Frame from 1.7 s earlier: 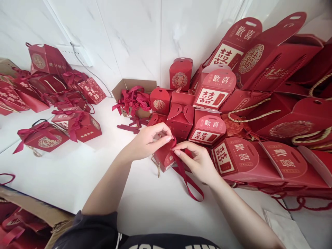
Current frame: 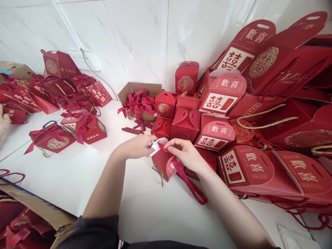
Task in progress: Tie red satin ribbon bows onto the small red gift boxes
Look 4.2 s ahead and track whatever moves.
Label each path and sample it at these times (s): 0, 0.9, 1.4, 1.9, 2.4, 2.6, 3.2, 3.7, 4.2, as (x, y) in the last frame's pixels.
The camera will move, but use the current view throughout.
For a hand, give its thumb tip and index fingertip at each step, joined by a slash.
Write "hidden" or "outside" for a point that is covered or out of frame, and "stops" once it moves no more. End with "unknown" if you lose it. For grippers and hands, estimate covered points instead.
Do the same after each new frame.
small red gift box with gold rope handles: (164, 161) (165, 162) (167, 161) (168, 163) (164, 171) (163, 181) (161, 179) stops
red satin ribbon: (181, 170) (180, 169) (164, 149) (166, 151) (165, 168) (164, 178) (168, 166) (164, 158) (157, 171)
left hand: (154, 151)/(154, 151) (159, 138)/(152, 145) (131, 118)/(126, 129) (116, 123)/(117, 135) (92, 142)/(101, 153) (110, 147)/(117, 154) (179, 158)/(176, 155) (171, 148)/(164, 156) (145, 135)/(147, 137)
right hand: (168, 147)/(164, 149) (169, 147)/(163, 144) (192, 177)/(192, 176) (195, 187)/(199, 196) (213, 170)/(218, 180) (204, 150)/(211, 159) (189, 157)/(185, 155) (205, 153)/(210, 154) (193, 139)/(205, 125)

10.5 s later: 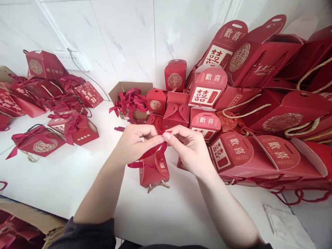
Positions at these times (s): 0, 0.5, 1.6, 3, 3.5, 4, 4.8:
small red gift box with gold rope handles: (154, 170) (154, 170) (154, 173) (161, 173) (160, 172) (158, 174) (160, 172)
red satin ribbon: (153, 151) (156, 155) (158, 135) (169, 133) (159, 157) (158, 157) (162, 157)
left hand: (164, 136)/(153, 147) (168, 142)/(158, 150) (151, 169)/(156, 168) (162, 168)/(164, 166) (161, 169)/(159, 172) (161, 169)/(159, 171) (161, 167)/(161, 170)
right hand: (165, 135)/(165, 141) (168, 132)/(168, 140) (159, 113)/(165, 126) (169, 108)/(176, 124) (174, 151)/(162, 152) (165, 166)/(157, 164) (173, 151)/(173, 149)

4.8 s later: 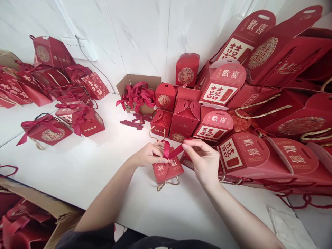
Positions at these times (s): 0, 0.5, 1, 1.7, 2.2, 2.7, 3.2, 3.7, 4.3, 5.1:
small red gift box with gold rope handles: (167, 167) (168, 165) (167, 168) (166, 167) (166, 170) (162, 163) (162, 159) (164, 159) stops
red satin ribbon: (170, 152) (161, 165) (156, 165) (164, 164) (169, 166) (164, 161) (165, 161) (166, 160) (166, 160) (168, 155)
left hand: (169, 163)/(168, 166) (172, 160)/(162, 165) (170, 162)/(159, 164) (166, 165)/(168, 165) (167, 162)/(169, 164) (161, 154)/(164, 155) stops
right hand: (183, 147)/(184, 145) (139, 184)/(141, 191) (158, 148)/(159, 152) (176, 170)/(181, 177) (174, 154)/(169, 155) (170, 153)/(164, 148) (169, 151)/(166, 153) (174, 148)/(169, 146) (173, 151)/(168, 149) (183, 152)/(175, 145)

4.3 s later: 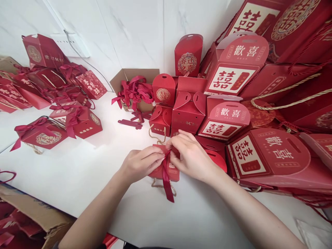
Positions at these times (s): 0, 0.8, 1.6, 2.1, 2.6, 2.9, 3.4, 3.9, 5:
small red gift box with gold rope handles: (164, 164) (165, 164) (167, 168) (166, 167) (164, 166) (161, 166) (160, 165) (160, 167) (158, 169)
red satin ribbon: (165, 165) (167, 160) (169, 158) (168, 160) (165, 160) (161, 160) (161, 159) (158, 162) (155, 163)
left hand: (160, 156)/(161, 158) (160, 159)/(162, 159) (161, 159)/(165, 160) (162, 161)/(164, 161) (159, 159)/(156, 158) (155, 158)/(148, 156) (151, 162)/(135, 163) (143, 175)/(141, 176) (163, 165)/(162, 163)
right hand: (174, 154)/(167, 152) (185, 156)/(175, 147) (183, 151)/(178, 154) (175, 155)/(186, 163) (182, 157)/(191, 167) (179, 158)/(189, 167) (175, 154)/(183, 162) (175, 154)/(184, 161) (164, 162)/(153, 158)

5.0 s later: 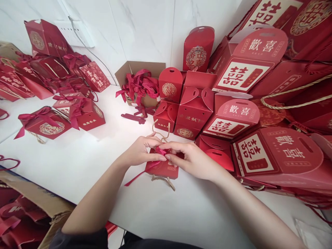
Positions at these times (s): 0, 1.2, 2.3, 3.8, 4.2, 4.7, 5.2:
left hand: (167, 159)/(166, 158) (165, 149)/(158, 150) (160, 152)/(166, 151) (160, 151)/(159, 157) (160, 152)/(161, 154) (151, 155)/(152, 157) (154, 156)/(157, 157)
right hand: (168, 156)/(157, 152) (167, 151)/(167, 153) (170, 153)/(171, 156) (171, 149)/(167, 150) (169, 153)/(170, 154) stops

